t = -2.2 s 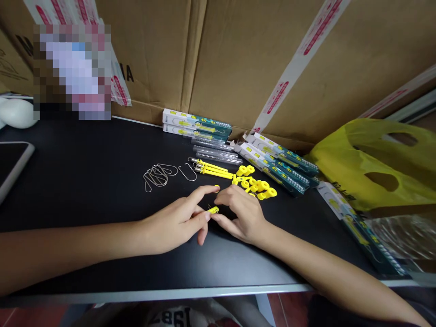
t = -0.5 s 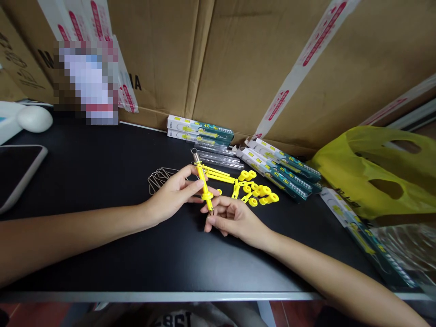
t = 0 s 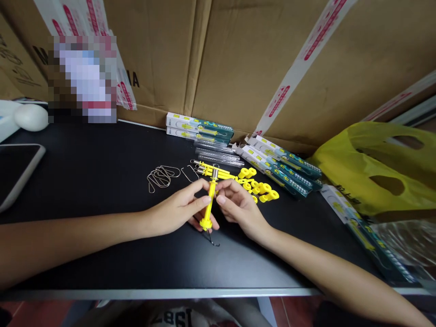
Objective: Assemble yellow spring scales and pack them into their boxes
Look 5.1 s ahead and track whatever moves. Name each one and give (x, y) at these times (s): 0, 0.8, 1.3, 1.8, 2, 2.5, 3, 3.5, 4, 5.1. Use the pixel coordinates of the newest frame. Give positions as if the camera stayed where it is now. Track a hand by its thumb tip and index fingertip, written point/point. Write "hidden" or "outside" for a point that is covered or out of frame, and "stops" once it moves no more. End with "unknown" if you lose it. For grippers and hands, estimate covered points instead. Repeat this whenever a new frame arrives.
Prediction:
yellow scale rod with spring and hook: (210, 202) (218, 201) (211, 200) (207, 197) (207, 201) (204, 211) (200, 222) (199, 223) (198, 225) (185, 228)
flat yellow hanger tab: (237, 184) (237, 184) (237, 184) (237, 184) (238, 192) (238, 187) (229, 188) (231, 190) (230, 190) (228, 199)
left hand: (215, 196)/(214, 199) (221, 210)/(221, 212) (217, 201)/(215, 194) (215, 201)/(213, 179) (215, 206)/(216, 178) (214, 198)/(215, 187) (214, 207)/(207, 200) (214, 208)/(205, 201) (214, 209)/(207, 203) (215, 202)/(203, 210)
right hand: (217, 196)/(218, 195) (224, 188)/(215, 186) (229, 185)/(223, 181) (248, 189)/(240, 188) (243, 190)/(233, 187) (242, 187)/(239, 187) (228, 197)/(226, 193) (228, 199)/(223, 193) (231, 199)/(220, 193) (223, 204)/(219, 201)

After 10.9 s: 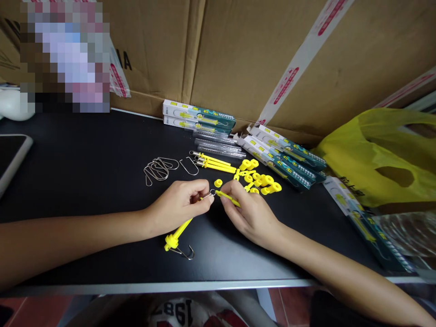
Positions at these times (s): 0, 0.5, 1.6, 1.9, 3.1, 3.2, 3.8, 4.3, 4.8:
yellow scale rod with spring and hook: (183, 226) (183, 226) (183, 227) (183, 226) (182, 230) (182, 230) (190, 232) stops
left hand: (213, 199)/(200, 206) (213, 198)/(201, 206) (215, 200)/(205, 208) (215, 199)/(204, 209) (214, 197)/(198, 209) (214, 196)/(199, 209) (216, 199)/(202, 215) stops
right hand: (224, 200)/(222, 200) (225, 200)/(222, 200) (223, 196)/(216, 192) (219, 196)/(216, 195) (218, 201)/(218, 199) (219, 200)/(219, 199) (219, 197)/(221, 196) (218, 199)/(219, 199) (217, 201)/(217, 200)

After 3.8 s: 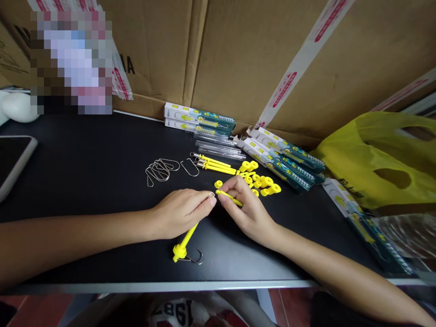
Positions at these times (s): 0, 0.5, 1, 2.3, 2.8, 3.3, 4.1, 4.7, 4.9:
yellow scale rod with spring and hook: (191, 232) (190, 232) (191, 232) (190, 232) (193, 225) (197, 218) (174, 221) (198, 216) (194, 208)
flat yellow hanger tab: (230, 197) (228, 200) (226, 202) (227, 207) (232, 204) (229, 197) (226, 190) (226, 182) (218, 175)
left hand: (216, 199)/(203, 215) (216, 200)/(203, 216) (214, 201)/(204, 215) (216, 202)/(209, 213) (218, 200)/(211, 212) (216, 191)/(212, 206) (218, 194)/(208, 213) (220, 188)/(215, 193) (211, 171)/(208, 183)
right hand: (220, 198)/(222, 196) (218, 200)/(220, 199) (217, 202)/(217, 200) (220, 206)/(218, 205) (223, 204)/(224, 204) (226, 199)/(227, 200) (230, 191)/(229, 192) (229, 187)/(223, 176) (230, 184)/(224, 173)

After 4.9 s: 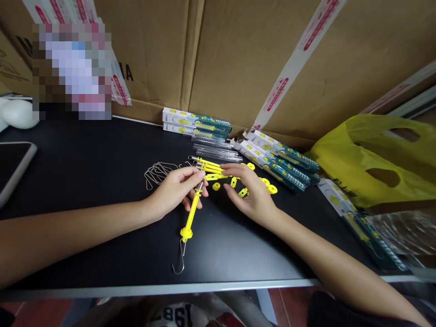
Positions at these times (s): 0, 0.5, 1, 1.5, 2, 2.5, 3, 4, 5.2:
yellow scale rod with spring and hook: (193, 210) (195, 211) (195, 211) (195, 210) (194, 212) (196, 215) (207, 209) (197, 200) (228, 161)
flat yellow hanger tab: (215, 177) (215, 166) (214, 166) (213, 164) (216, 167) (217, 170) (214, 167) (219, 155) (266, 116)
clear plastic scale tube: (219, 156) (219, 156) (218, 152) (264, 119) (250, 130) (232, 145) (226, 150) (220, 148) (279, 95)
left hand: (208, 174)/(206, 186) (209, 179)/(208, 185) (208, 179)/(208, 185) (207, 176)/(207, 184) (209, 181)/(209, 186) (209, 180)/(197, 180) (210, 188)/(201, 178) (208, 188)/(197, 177) (213, 185)/(214, 192)
right hand: (227, 186)/(222, 176) (233, 161)/(231, 158) (230, 157)/(229, 153) (272, 118)/(270, 117) (262, 114)/(253, 125) (243, 129)/(231, 139) (237, 133)/(225, 143) (215, 161)/(208, 160) (253, 129)/(248, 126)

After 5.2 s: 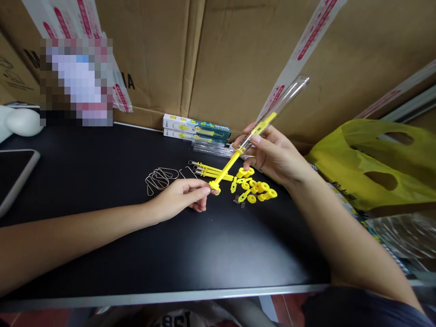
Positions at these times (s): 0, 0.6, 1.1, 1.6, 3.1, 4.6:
yellow scale rod with spring and hook: (228, 167) (221, 168) (219, 166) (219, 167) (215, 175) (218, 175)
flat yellow hanger tab: (264, 124) (257, 127) (251, 126) (252, 125) (258, 147) (263, 150)
clear plastic scale tube: (274, 113) (258, 128) (236, 147) (234, 148) (233, 163) (237, 164)
left hand: (213, 191)/(215, 198) (208, 189)/(206, 194) (206, 189)/(203, 194) (205, 189)/(202, 193) (202, 188)/(209, 185) (207, 184)/(208, 186)
right hand: (252, 137)/(247, 133) (240, 149)/(234, 141) (219, 170)/(215, 160) (215, 173)/(214, 165) (211, 184)/(211, 173) (238, 204)/(233, 200)

